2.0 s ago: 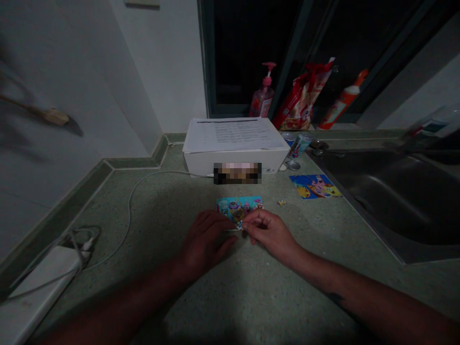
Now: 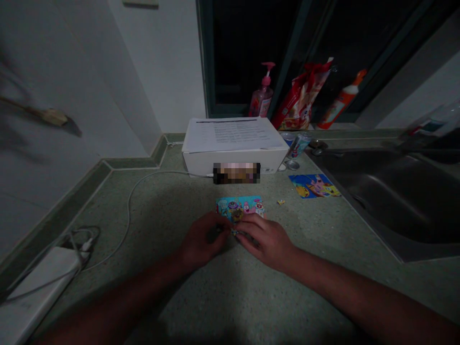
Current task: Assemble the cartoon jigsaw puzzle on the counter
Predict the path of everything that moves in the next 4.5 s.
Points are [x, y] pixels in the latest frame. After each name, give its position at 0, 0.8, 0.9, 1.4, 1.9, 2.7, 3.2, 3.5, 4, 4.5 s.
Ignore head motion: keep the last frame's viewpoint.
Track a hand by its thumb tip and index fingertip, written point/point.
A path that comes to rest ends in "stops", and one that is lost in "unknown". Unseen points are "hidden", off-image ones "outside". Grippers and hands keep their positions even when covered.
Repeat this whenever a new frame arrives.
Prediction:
right hand: [239, 236]/[233, 230] [239, 237]/[234, 235] [239, 236]/[234, 233] [238, 240]/[233, 237] [241, 231]/[240, 228] [241, 233]/[236, 225] [242, 227]/[239, 222] [247, 212]/[244, 207] [244, 212]/[241, 209] [243, 212]/[239, 208]

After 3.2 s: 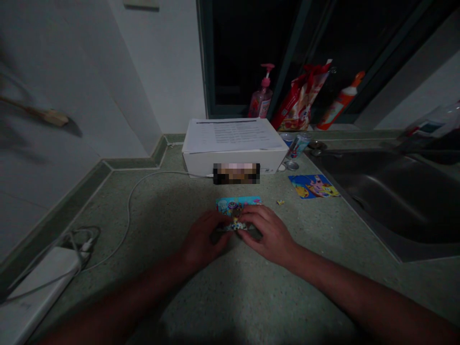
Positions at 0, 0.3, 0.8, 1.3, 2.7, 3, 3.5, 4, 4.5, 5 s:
small yellow jigsaw piece: [280, 202] [280, 202] [280, 202] [280, 202] [280, 202] [280, 202] [280, 202] [280, 202] [276, 202] [236, 228]
left hand: [228, 232]/[231, 225] [228, 234]/[236, 229] [228, 234]/[236, 229] [228, 234]/[236, 229] [232, 238]/[240, 236] [231, 238]/[239, 236] [230, 238]/[239, 235] [230, 239]/[239, 236] [231, 239]/[239, 238] [229, 233]/[232, 230]
right hand: [242, 227]/[239, 222] [247, 212]/[243, 207] [243, 212]/[241, 209] [243, 212]/[239, 208] [244, 224]/[235, 219] [244, 224]/[236, 218] [291, 199]/[285, 199] [286, 203]/[282, 203] [278, 205]/[278, 206] [237, 232]/[242, 231]

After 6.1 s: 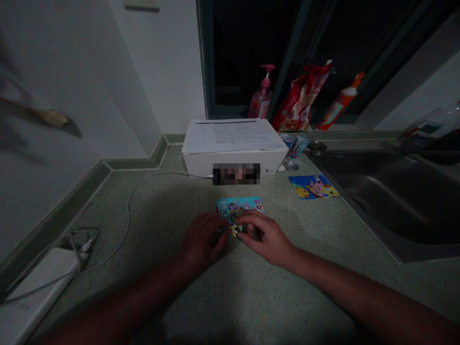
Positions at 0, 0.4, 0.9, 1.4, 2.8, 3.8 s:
left hand: [226, 230]/[229, 228] [227, 230]/[229, 227] [227, 231]/[229, 228] [228, 234]/[233, 231] [224, 216]/[227, 217] [230, 215]/[233, 218]
right hand: [240, 233]/[237, 227] [240, 234]/[236, 227] [240, 234]/[236, 228] [241, 233]/[237, 228] [252, 216]/[244, 212] [248, 219]/[242, 214]

